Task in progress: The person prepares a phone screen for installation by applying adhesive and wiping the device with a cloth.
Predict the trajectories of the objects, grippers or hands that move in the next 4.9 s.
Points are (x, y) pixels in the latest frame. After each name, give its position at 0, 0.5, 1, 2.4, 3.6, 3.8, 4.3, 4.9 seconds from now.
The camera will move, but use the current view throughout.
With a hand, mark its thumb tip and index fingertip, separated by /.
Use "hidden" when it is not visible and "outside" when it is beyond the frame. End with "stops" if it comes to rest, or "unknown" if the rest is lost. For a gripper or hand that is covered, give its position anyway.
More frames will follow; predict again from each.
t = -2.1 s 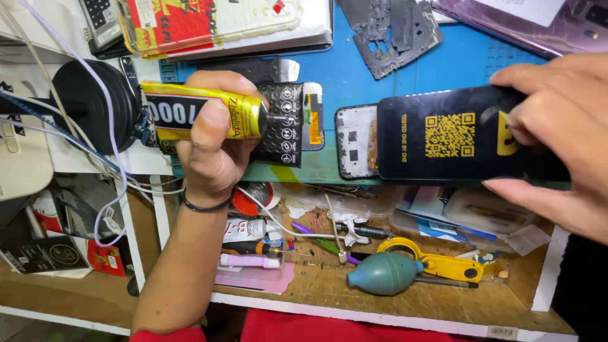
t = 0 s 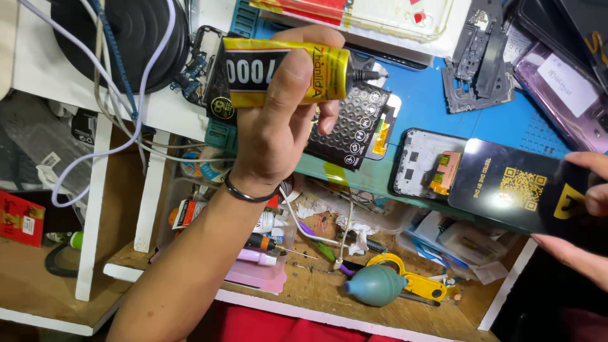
yellow T-7000 glue tube: (290, 73) (270, 53) (340, 105) (343, 115) (340, 109) (336, 104) stops
replacement phone screen with QR code film: hidden (533, 190) hidden (528, 191) (517, 187) stops
left hand: (303, 65)/(336, 49) (276, 52)/(318, 20) (377, 113)/(379, 72) (381, 122)/(382, 85) (377, 118)/(381, 81) (375, 114)/(376, 74) (372, 118)/(369, 74) (372, 114)/(357, 69)

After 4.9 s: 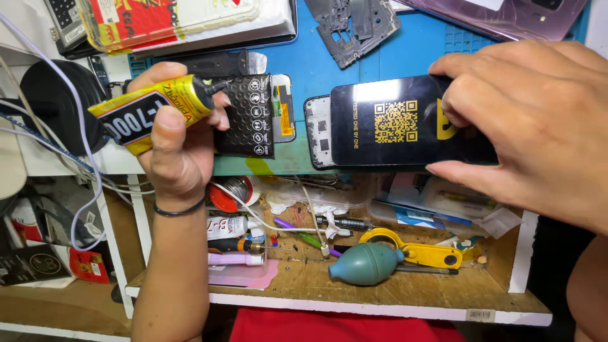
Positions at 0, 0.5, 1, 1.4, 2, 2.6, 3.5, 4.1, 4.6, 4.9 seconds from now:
yellow T-7000 glue tube: (152, 112) (140, 111) (170, 132) (213, 148) (243, 152) stops
left hand: (174, 111)/(177, 74) (150, 112)/(161, 73) (201, 129)/(196, 90) (242, 143)/(238, 113) (268, 146)/(266, 125) (270, 146)/(270, 124) (268, 145)/(268, 125) (264, 143)/(269, 130) stops
right hand: (430, 165)/(475, 121) (431, 167)/(460, 112) (428, 169)/(473, 126) stops

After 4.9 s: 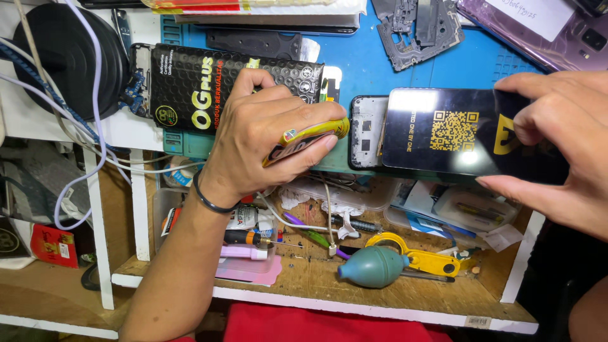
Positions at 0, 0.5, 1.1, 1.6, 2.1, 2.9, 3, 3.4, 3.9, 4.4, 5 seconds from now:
yellow T-7000 glue tube: (307, 138) (304, 141) (303, 139) (303, 142) (303, 143) (302, 147) (302, 146) (301, 148) (301, 150) stops
left hand: (334, 131)/(342, 117) (334, 136)/(342, 118) (332, 135)/(341, 118) (332, 136)/(341, 120) (333, 137)/(342, 121) (334, 142)/(342, 129) (334, 142)/(343, 128) (333, 145)/(342, 132) (332, 148)/(342, 139) (334, 149)/(343, 141) (334, 154)/(343, 148)

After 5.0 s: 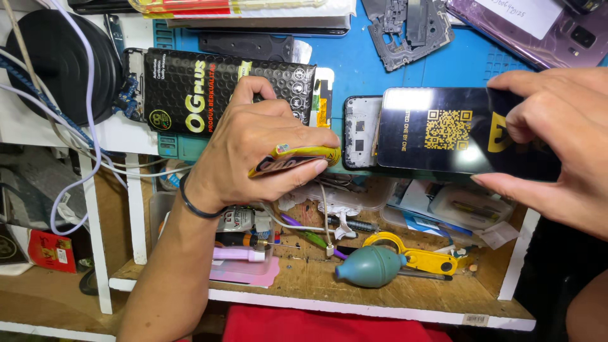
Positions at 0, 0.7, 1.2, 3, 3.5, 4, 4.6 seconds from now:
yellow T-7000 glue tube: (295, 158) (296, 163) (298, 170) (109, 240) (130, 205) (123, 203) (114, 200)
replacement phone screen with QR code film: (465, 131) (466, 132) (467, 131) hidden hidden (463, 118) (451, 142)
left hand: (327, 157)/(336, 151) (328, 164)/(337, 157) (330, 173)/(341, 164) (123, 253)/(88, 240) (121, 215)/(107, 197) (122, 198)/(105, 189) (121, 209)/(98, 204)

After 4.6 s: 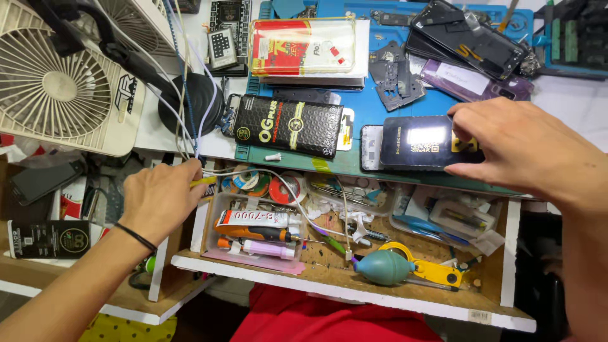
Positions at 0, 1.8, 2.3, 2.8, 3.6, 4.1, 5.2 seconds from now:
yellow T-7000 glue tube: (200, 181) hidden (227, 197) stops
replacement phone screen with QR code film: (432, 143) hidden hidden hidden (450, 139) (459, 125) (386, 125)
left hand: (204, 187)/(190, 183) (225, 203)/(234, 204) (213, 178)/(218, 170) (280, 165)/(321, 155) (436, 165)/(467, 92) (424, 157)/(446, 76) (407, 163)/(408, 107)

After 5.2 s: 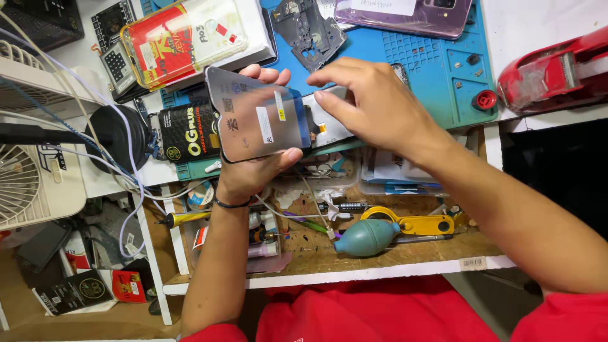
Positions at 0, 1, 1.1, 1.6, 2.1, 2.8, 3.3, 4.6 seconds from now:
right hand: (318, 95)/(307, 83) (293, 92)/(282, 92) (293, 91)/(283, 90) (293, 92)/(290, 96) (292, 90)/(295, 98) (291, 86)/(300, 101) (289, 86)/(287, 100) (298, 84)/(299, 99)

